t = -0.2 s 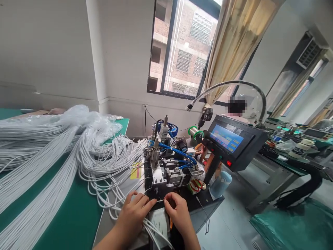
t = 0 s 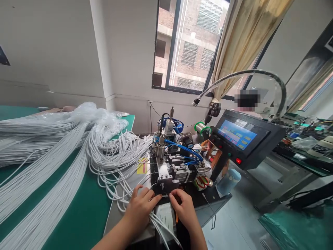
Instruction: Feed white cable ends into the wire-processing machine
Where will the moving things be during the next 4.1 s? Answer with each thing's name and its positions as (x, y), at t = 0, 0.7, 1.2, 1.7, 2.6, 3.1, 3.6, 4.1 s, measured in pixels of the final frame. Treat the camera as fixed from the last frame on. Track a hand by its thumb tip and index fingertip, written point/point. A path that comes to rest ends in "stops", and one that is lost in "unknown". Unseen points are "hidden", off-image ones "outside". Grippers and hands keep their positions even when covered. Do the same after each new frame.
white cable: hidden hidden hidden hidden (180, 235) (165, 203) (164, 194) (162, 195)
bunch of white cables: (155, 219) (154, 220) (155, 218) (153, 222) outside (153, 225) (150, 223) (151, 222)
left hand: (147, 202)/(161, 197) (147, 203)/(164, 194) (149, 202)/(165, 194) (149, 200)/(156, 188) (169, 240)/(178, 229) (151, 204)/(164, 196) (147, 203)/(161, 195) (148, 203)/(159, 195)
right hand: (171, 194)/(170, 198) (169, 192)/(171, 198) (169, 193)/(171, 199) (183, 232)/(183, 239) (192, 225)/(190, 230) (177, 197)/(175, 204) (173, 191)/(171, 197) (170, 192)/(170, 197)

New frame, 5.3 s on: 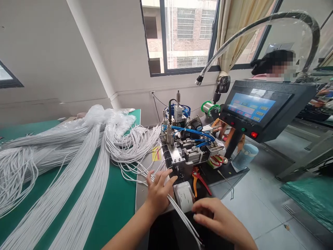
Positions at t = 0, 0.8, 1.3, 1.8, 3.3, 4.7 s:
white cable: hidden (189, 191) (178, 182) (177, 178) hidden hidden
bunch of white cables: (172, 202) (175, 211) (173, 202) (172, 199) (172, 202) (175, 208)
left hand: (170, 183)/(176, 178) (179, 195)/(183, 193) (170, 181)/(170, 187) (167, 181)/(171, 182) (171, 183)/(177, 178) (177, 188)/(179, 188)
right hand: (195, 217)/(194, 217) (199, 185)/(196, 186) (189, 175)/(185, 175) (186, 175)/(184, 176) (191, 185)/(193, 194) (200, 180)/(195, 179)

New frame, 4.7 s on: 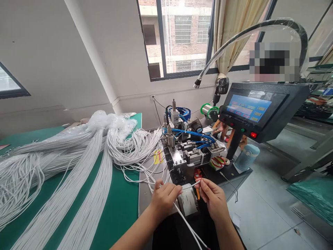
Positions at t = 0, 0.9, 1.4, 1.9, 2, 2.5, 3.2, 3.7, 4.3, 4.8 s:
white cable: (187, 187) (180, 178) (178, 179) hidden hidden hidden hidden hidden hidden hidden
white cable: hidden hidden hidden hidden hidden (194, 200) (188, 188) (182, 178) (179, 179) hidden
white cable: hidden hidden hidden hidden hidden (188, 208) (179, 214) (176, 208) (176, 204) (172, 201)
bunch of white cables: (178, 210) (176, 203) (176, 204) (174, 208) (175, 212) hidden hidden hidden hidden hidden
left hand: (179, 190)/(181, 190) (170, 187)/(176, 179) (169, 186)/(174, 184) (174, 188)/(180, 183) (175, 189)/(181, 183) (179, 196)/(185, 190) (179, 192)/(181, 191) (171, 187)/(178, 178) (170, 187)/(175, 183) (170, 184)/(174, 175)
right hand: (202, 182)/(196, 181) (186, 175)/(189, 180) (186, 175)/(190, 181) (185, 203)/(181, 199) (182, 216)/(173, 206) (194, 201)/(186, 199) (204, 182)/(199, 179) (189, 177)/(189, 179) (186, 175)/(189, 180) (193, 178)/(195, 186)

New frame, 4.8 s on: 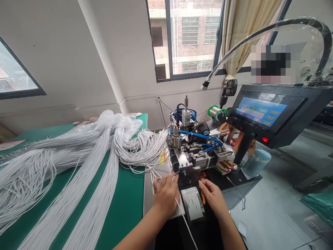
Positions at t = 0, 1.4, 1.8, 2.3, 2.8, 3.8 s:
white cable: (178, 205) (191, 192) (186, 184) (186, 180) (190, 187) (187, 182)
left hand: (175, 187)/(180, 178) (184, 195)/(185, 194) (178, 187)/(181, 189) (176, 190)/(183, 182) (181, 192)/(184, 193) (176, 189)/(185, 183)
right hand: (200, 183)/(201, 190) (203, 185)/(199, 183) (197, 180)/(193, 180) (192, 177)/(193, 182) (202, 181)/(202, 188) (193, 178)/(194, 183)

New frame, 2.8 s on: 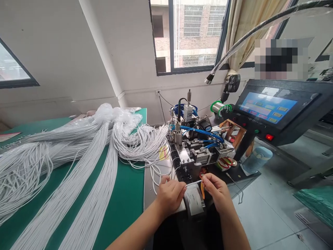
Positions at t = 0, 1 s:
left hand: (183, 188)/(185, 189) (177, 184)/(185, 179)
right hand: (204, 177)/(204, 184) (194, 174)/(195, 179)

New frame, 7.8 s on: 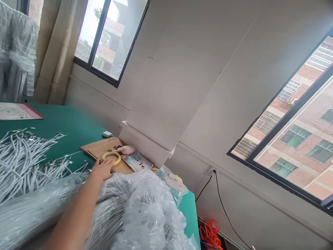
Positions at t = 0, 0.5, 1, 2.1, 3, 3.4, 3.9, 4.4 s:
yellow tape roll: (111, 158) (123, 158) hidden hidden hidden hidden hidden hidden
left hand: (109, 170)/(115, 163) (130, 164)/(124, 168) unknown

